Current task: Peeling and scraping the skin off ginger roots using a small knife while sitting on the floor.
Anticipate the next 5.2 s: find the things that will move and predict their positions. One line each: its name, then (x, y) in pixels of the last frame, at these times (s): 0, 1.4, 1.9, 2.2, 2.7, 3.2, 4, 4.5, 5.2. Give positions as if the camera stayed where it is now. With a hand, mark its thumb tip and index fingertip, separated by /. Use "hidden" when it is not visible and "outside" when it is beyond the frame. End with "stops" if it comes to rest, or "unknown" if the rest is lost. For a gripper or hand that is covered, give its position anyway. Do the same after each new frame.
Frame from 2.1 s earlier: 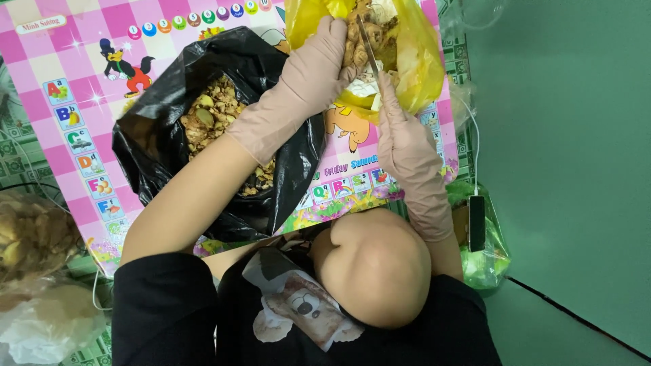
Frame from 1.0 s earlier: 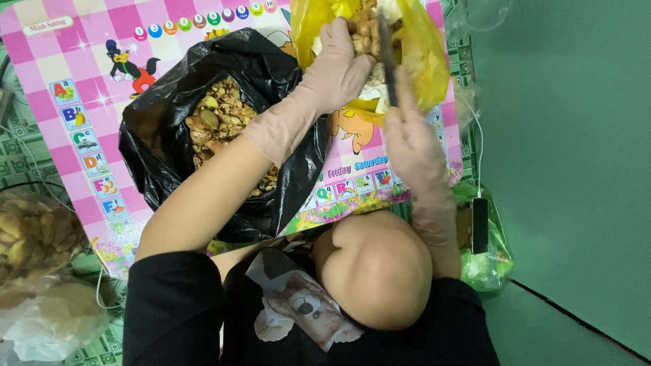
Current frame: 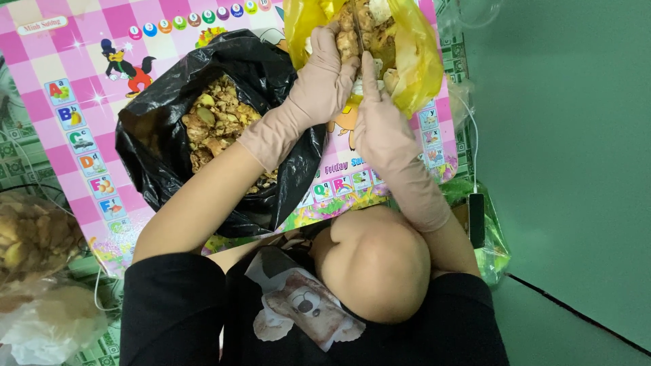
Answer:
small knife with orange handle: (360, 46) (358, 24) (369, 62) (368, 60) (369, 65) (370, 77) (363, 72) (375, 69) (373, 55)
knobby ginger root: (353, 36) (354, 37) (358, 34) (359, 38) (357, 46) (355, 42) (360, 32) (366, 33) (360, 27)
left hand: (352, 61)/(339, 20) (351, 60)/(342, 21) (353, 62)/(343, 18) (352, 60)/(342, 12) (353, 57)/(346, 24) (349, 55)/(343, 16) (351, 52)/(335, 11) (359, 52)/(348, 19) (359, 34)/(341, 26)
right hand: (364, 111)/(373, 56) (356, 80)/(369, 31) (377, 80)/(380, 83) (374, 74)/(364, 95) (367, 84)/(380, 74) (374, 108)/(385, 93) (365, 96)/(367, 103) (377, 89)/(374, 94) (369, 68)/(381, 83)

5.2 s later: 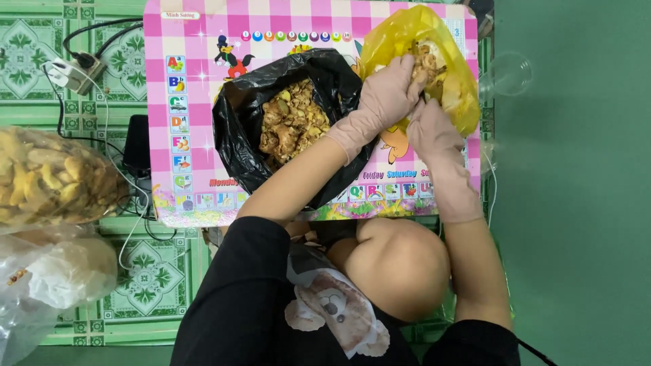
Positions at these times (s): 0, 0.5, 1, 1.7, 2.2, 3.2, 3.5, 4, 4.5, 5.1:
small knife with orange handle: (424, 97) (423, 96) (425, 95) (436, 88) (434, 85) (444, 101) (442, 106) (435, 102) (434, 99) (425, 73)
left hand: (422, 76)/(408, 67) (423, 77)/(408, 68) (423, 80)/(408, 64) (420, 90)/(414, 71) (420, 86)/(409, 69) (425, 87)/(415, 67) (425, 93)/(419, 65) (420, 100)/(417, 66) (418, 99)/(418, 67) (416, 93)/(413, 68)
right hand: (419, 106)/(425, 121) (426, 95)/(417, 121) (423, 104)/(426, 111) (436, 107)/(447, 128) (434, 112)/(438, 124) (450, 137)/(452, 104) (456, 141)/(453, 112) (430, 157)/(448, 108) (434, 150)/(442, 111) (413, 128)/(433, 81)

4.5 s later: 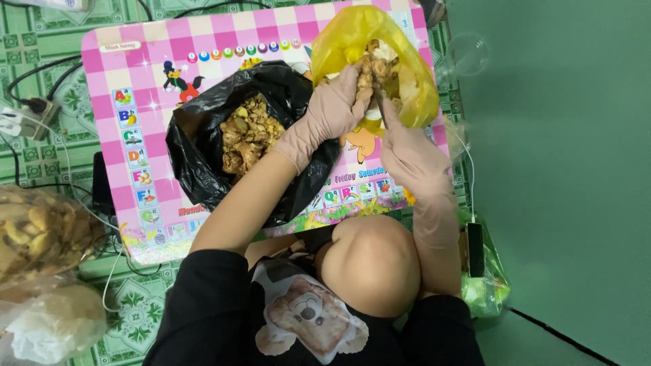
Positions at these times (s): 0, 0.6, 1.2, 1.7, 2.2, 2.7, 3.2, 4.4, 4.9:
small knife with orange handle: (379, 94) (368, 67) (371, 74) (377, 106) (375, 97) (372, 102) (375, 102) (395, 118) (475, 82)
knobby ginger root: (371, 73) (367, 71) (366, 74) (368, 76) (365, 70) (367, 74) (370, 76) (387, 88) (376, 97)
left hand: (366, 95)/(359, 63) (363, 89)/(355, 64) (362, 89)/(357, 66) (367, 92)/(357, 67) (362, 87)/(351, 68) (362, 90)/(355, 64) (362, 93)/(358, 66) (372, 105)/(366, 81) (360, 105)/(361, 88)
right hand: (389, 144)/(390, 103) (370, 123)/(378, 74) (374, 106)/(375, 64) (376, 131)/(385, 113) (377, 114)/(375, 125) (373, 121)/(369, 125) (376, 118)/(370, 131) (399, 140)/(403, 126) (486, 102)/(469, 101)

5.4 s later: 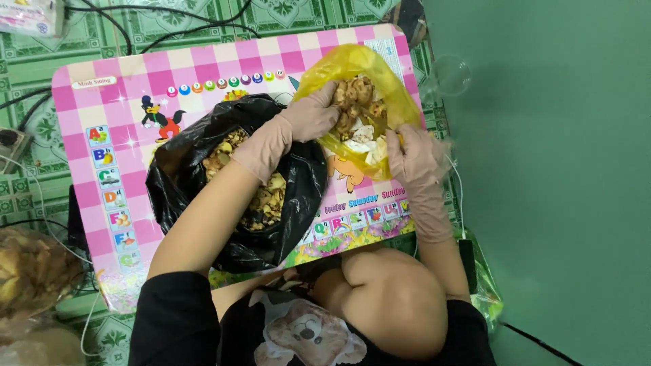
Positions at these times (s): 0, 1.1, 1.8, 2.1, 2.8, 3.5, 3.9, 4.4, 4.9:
small knife with orange handle: (387, 122) (385, 125) (382, 131) (385, 119) (375, 116) (376, 108) (384, 126) (381, 120) (377, 115)
knobby ginger root: (353, 98) (362, 108) (358, 103) (363, 101) (364, 103) (373, 105) (371, 100) (366, 93) (369, 98)
left hand: (343, 104)/(348, 90) (358, 131)/(347, 98) (361, 122)/(354, 92) (359, 112)/(356, 91) (372, 125)/(354, 105) (370, 122)/(355, 91) (367, 120)/(352, 92) (364, 115)/(347, 87) (367, 117)/(354, 91)
right hand: (389, 133)/(399, 130) (396, 139)/(394, 155) (398, 150)/(388, 160) (389, 142)/(387, 153) (385, 163)/(381, 127) (384, 133)/(378, 113) (394, 143)/(391, 137) (392, 130)/(395, 127) (381, 130)/(389, 126)

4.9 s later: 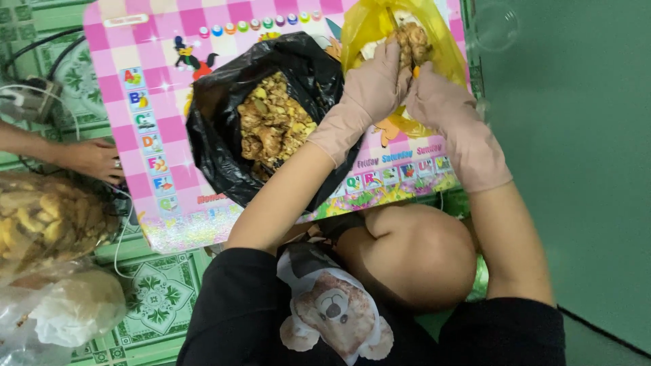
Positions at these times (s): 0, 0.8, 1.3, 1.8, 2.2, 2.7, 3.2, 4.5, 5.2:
small knife with orange handle: (415, 69) (415, 73) (428, 81) (414, 80) (412, 73) (412, 83) (407, 77) hidden hidden
knobby ginger root: (411, 48) (408, 51) (408, 44) (401, 48) (403, 47) (409, 56) (409, 46) (407, 72) (411, 74)
left hand: (406, 70)/(394, 38) (401, 77)/(388, 37) (402, 67)/(387, 34) (397, 70)/(383, 35) (397, 70)/(384, 34) (398, 78)/(391, 43) (399, 68)/(388, 34) (393, 55)/(377, 62) (401, 56)/(388, 61)
right hand: (418, 87)/(427, 84) (417, 87)/(427, 89) (432, 104)/(444, 108) (419, 94)/(422, 114) (415, 90)/(425, 98) (413, 100)/(420, 96) (404, 95)/(416, 88) (400, 93)/(400, 87) (401, 100)/(399, 91)

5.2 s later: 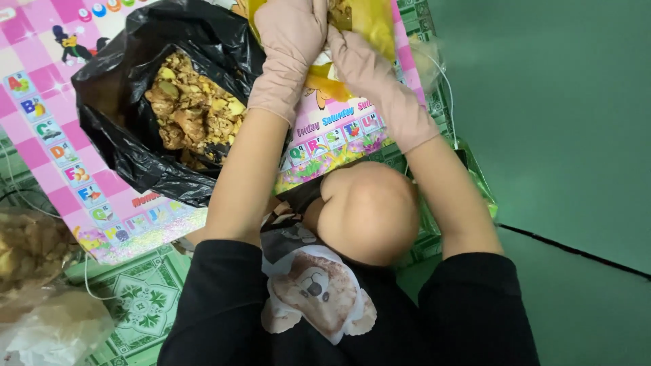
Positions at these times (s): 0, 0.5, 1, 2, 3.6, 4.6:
small knife with orange handle: hidden (337, 22) (338, 62) hidden (326, 13) hidden
knobby ginger root: (337, 12) outside outside hidden hidden hidden
left hand: outside/(308, 1) outside outside (334, 24)/outside (323, 8)/outside (319, 6)/outside
right hand: (339, 48)/(336, 39) (333, 34)/(340, 29) (339, 36)/(347, 36) (354, 46)/(357, 48) (346, 40)/(329, 6) (344, 40)/(326, 0)

